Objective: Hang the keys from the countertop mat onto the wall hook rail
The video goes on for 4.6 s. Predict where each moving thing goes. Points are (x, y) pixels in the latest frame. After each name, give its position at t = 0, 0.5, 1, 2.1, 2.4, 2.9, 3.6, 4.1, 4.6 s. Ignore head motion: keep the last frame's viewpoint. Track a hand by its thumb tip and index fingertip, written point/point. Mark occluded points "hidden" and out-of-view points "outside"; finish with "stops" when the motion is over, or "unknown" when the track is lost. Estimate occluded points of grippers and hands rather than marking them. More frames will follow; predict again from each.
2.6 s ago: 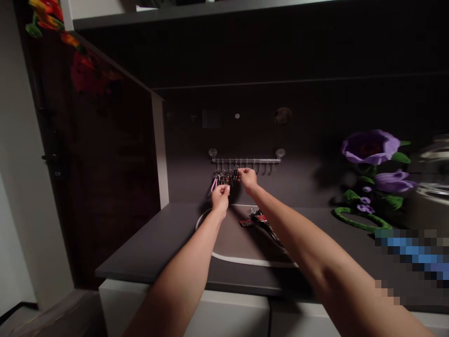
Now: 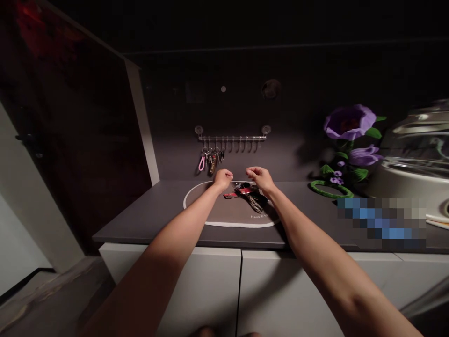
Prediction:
small dark keys on a metal ring: hidden hidden (236, 189) (237, 181) (238, 179) (237, 177) (231, 156) (226, 154) (227, 156)
left hand: (233, 178)/(234, 177) (236, 185)/(237, 185) (235, 186)/(236, 188) (233, 175)/(236, 178) (234, 172)/(235, 174) (234, 171)/(236, 172) (218, 160)/(220, 161) stops
right hand: (246, 170)/(246, 171) (244, 171)/(244, 173) (243, 171)/(243, 174) (241, 176)/(240, 176) (240, 176)/(239, 177) (239, 174)/(239, 175) (232, 152)/(234, 155) (229, 146)/(228, 148) (229, 151)/(229, 152)

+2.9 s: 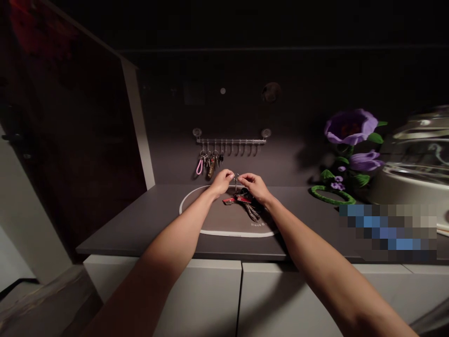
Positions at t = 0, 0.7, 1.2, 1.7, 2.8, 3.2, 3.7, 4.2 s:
small dark keys on a metal ring: (236, 182) (231, 159) (225, 157) (225, 159) stops
left hand: (233, 175)/(235, 177) (216, 163)/(219, 165) (215, 164)/(218, 166) (216, 165)/(219, 166) (235, 178)/(236, 178) (239, 189)/(239, 189) (238, 193)/(238, 195) (236, 191)/(237, 193)
right hand: (238, 178)/(238, 179) (232, 156)/(233, 159) (228, 150)/(227, 151) (228, 154)/(228, 155) (245, 161)/(246, 164) (253, 171)/(254, 175) stops

